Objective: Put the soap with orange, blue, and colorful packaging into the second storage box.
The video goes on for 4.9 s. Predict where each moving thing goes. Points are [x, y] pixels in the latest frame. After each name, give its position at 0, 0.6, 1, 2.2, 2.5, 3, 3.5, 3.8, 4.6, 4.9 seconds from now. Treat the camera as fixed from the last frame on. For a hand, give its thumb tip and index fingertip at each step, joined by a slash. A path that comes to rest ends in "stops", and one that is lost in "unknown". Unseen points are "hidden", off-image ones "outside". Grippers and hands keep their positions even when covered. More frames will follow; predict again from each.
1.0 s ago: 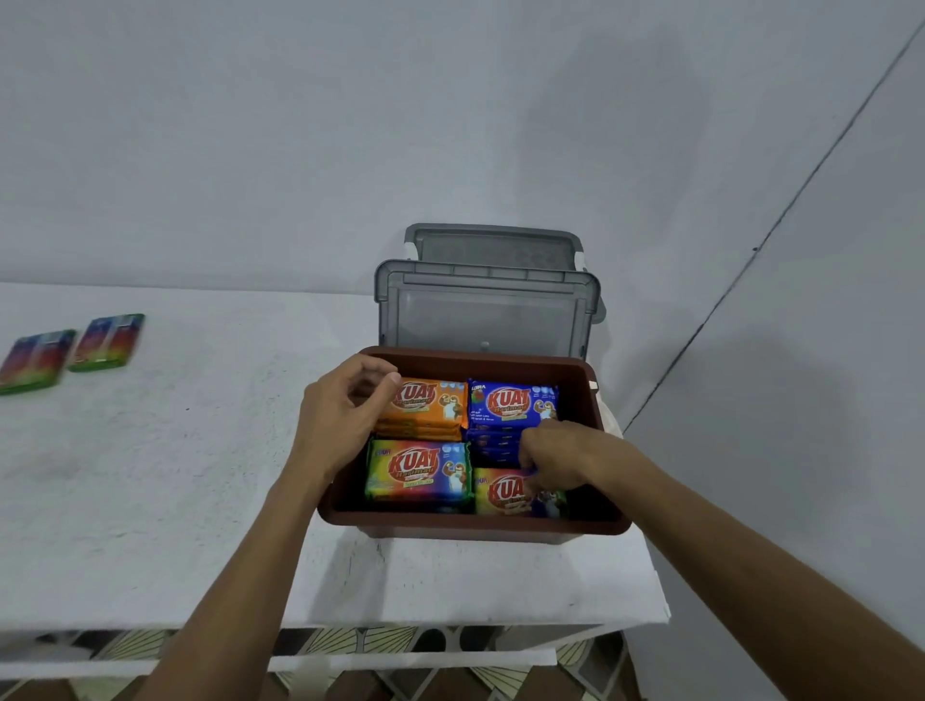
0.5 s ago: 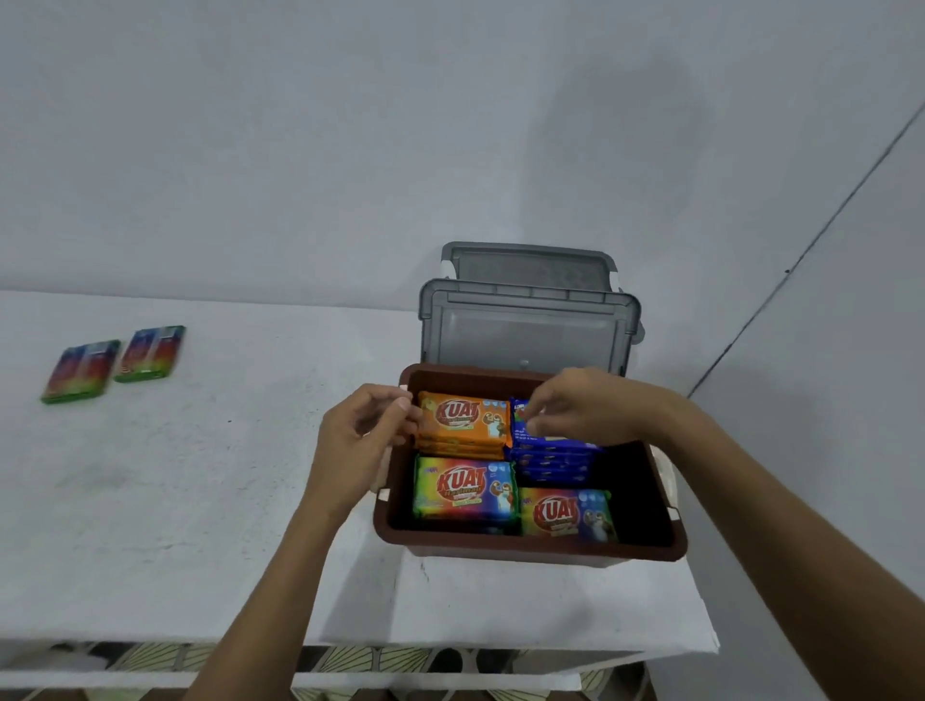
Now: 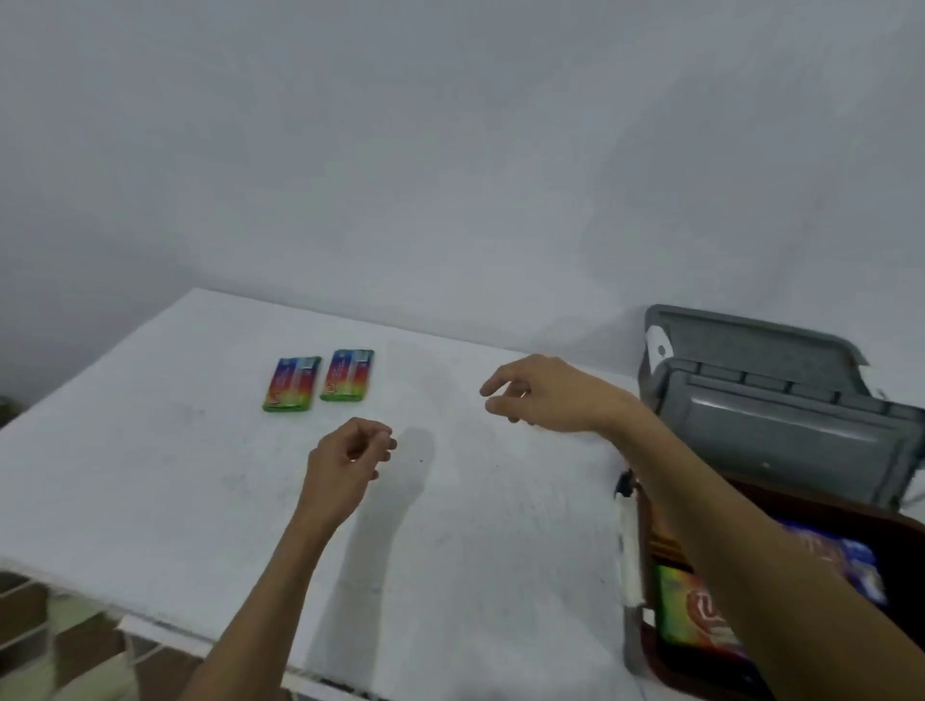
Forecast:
rainbow-wrapped soap bar: [292, 383] [289, 379] [291, 381] [496, 425] [631, 471] [732, 479] [742, 498] [745, 495] [878, 606] [883, 676]
rainbow-wrapped soap bar: [347, 374] [343, 372] [362, 372] [628, 479] [831, 552] [924, 676] [873, 685] [881, 689] [881, 689] hidden
left hand: [381, 436]/[389, 438] [296, 402]/[296, 393] [300, 396]/[286, 380] [497, 423]/[497, 412] [651, 491]/[628, 447] [752, 492]/[723, 454] [767, 511]/[733, 463] [766, 508]/[729, 464] [784, 521]/[757, 506] [755, 518]/[731, 512]
right hand: [485, 401]/[479, 398] [334, 368]/[329, 353] [355, 382]/[361, 372] [629, 457]/[617, 436] [836, 543]/[812, 506] [888, 642]/[907, 621] [850, 650]/[864, 632] [853, 621]/[861, 612] [911, 602]/[884, 576] [911, 663]/[880, 635]

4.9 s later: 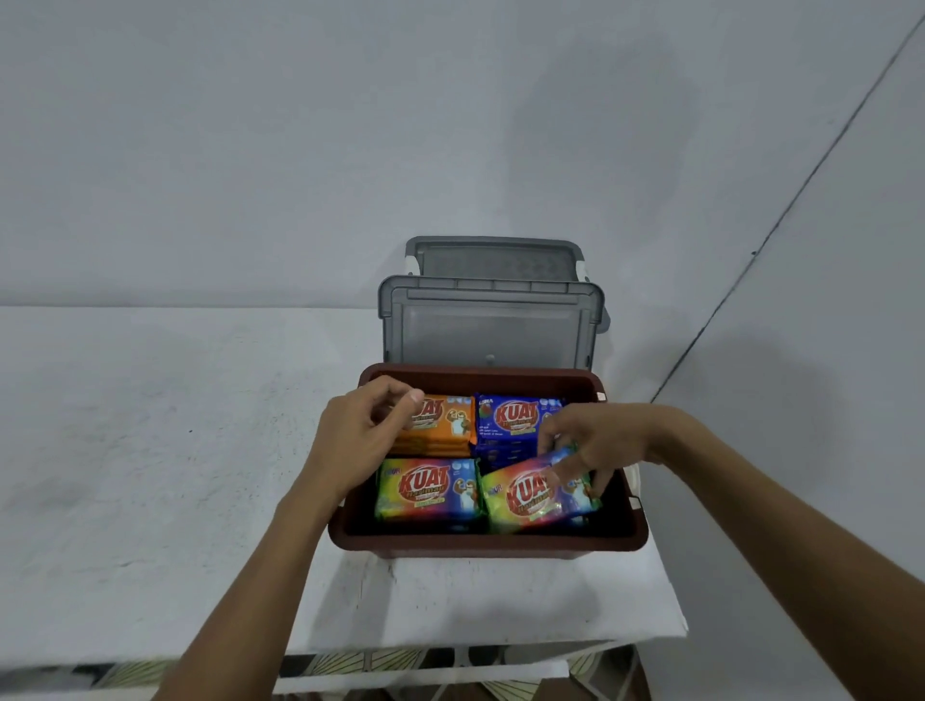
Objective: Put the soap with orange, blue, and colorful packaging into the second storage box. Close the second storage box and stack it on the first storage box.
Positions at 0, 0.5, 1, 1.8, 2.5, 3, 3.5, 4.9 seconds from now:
gray plastic box lid: [491, 328] [491, 328] [489, 328] [493, 352] [489, 453] [487, 453] [485, 451] [518, 407]
brown plastic storage box: [487, 465] [487, 465] [487, 465] [487, 465] [487, 465] [487, 465] [484, 489] [517, 443]
left hand: [418, 393]/[418, 396] [411, 395]/[414, 398] [379, 303]/[365, 314] [278, 283]/[345, 328] [395, 425]/[374, 410] [367, 410]/[344, 403] [360, 422]/[363, 423] [404, 378]/[405, 395]
right hand: [550, 475]/[540, 462] [541, 474]/[544, 455] [595, 299]/[609, 309] [667, 281]/[626, 333] [605, 429]/[604, 409] [603, 427]/[615, 417] [605, 426]/[609, 412] [622, 379]/[628, 375]

